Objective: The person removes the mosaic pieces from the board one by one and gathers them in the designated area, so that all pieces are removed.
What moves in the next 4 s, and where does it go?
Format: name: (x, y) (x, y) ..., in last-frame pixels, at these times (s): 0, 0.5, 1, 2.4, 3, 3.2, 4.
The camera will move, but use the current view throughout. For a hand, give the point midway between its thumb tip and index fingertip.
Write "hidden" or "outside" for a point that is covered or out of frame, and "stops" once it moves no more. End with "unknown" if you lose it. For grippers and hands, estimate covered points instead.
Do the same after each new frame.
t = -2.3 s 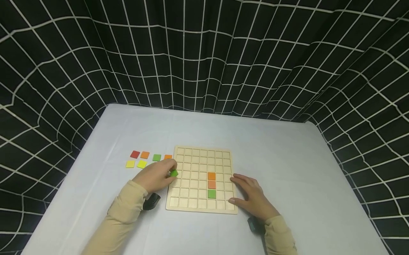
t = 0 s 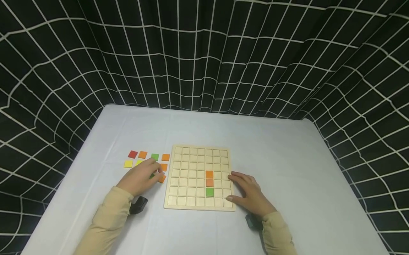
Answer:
orange square tile: (209, 174) (209, 174) (209, 174) hidden hidden hidden (192, 161)
left hand: (166, 176) (193, 173) (214, 170) (220, 175) (218, 178) (218, 178) (200, 163)

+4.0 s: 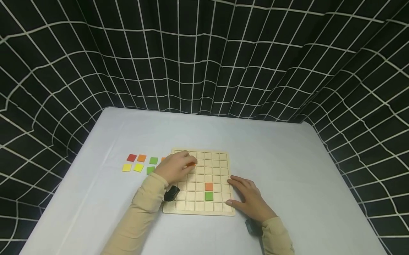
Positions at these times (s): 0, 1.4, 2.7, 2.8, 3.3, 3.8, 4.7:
orange square tile: (191, 164) (127, 174) hidden hidden (128, 176) stops
left hand: (199, 166) (132, 177) (145, 171) (151, 171) (193, 177) (217, 183) (218, 189)

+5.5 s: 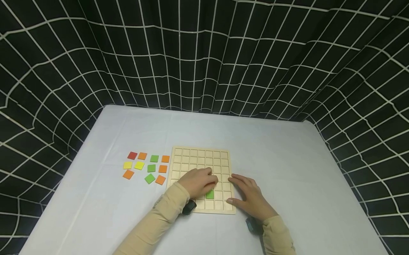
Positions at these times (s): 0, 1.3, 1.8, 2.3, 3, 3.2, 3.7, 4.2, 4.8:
salmon-orange square tile: hidden (201, 174) (156, 169) (140, 175) stops
left hand: (218, 187) (206, 176) (163, 170) (144, 177) (144, 178) (150, 176) (186, 181) (212, 192) (216, 197)

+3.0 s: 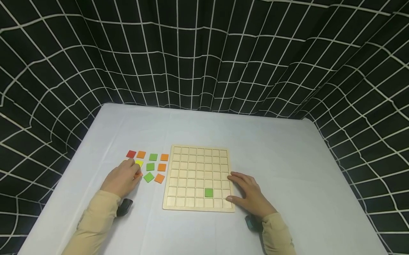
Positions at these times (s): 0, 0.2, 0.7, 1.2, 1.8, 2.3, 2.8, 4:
left hand: (143, 177) (149, 174) (185, 180) (211, 191) (215, 196) (217, 197) (212, 192) unknown

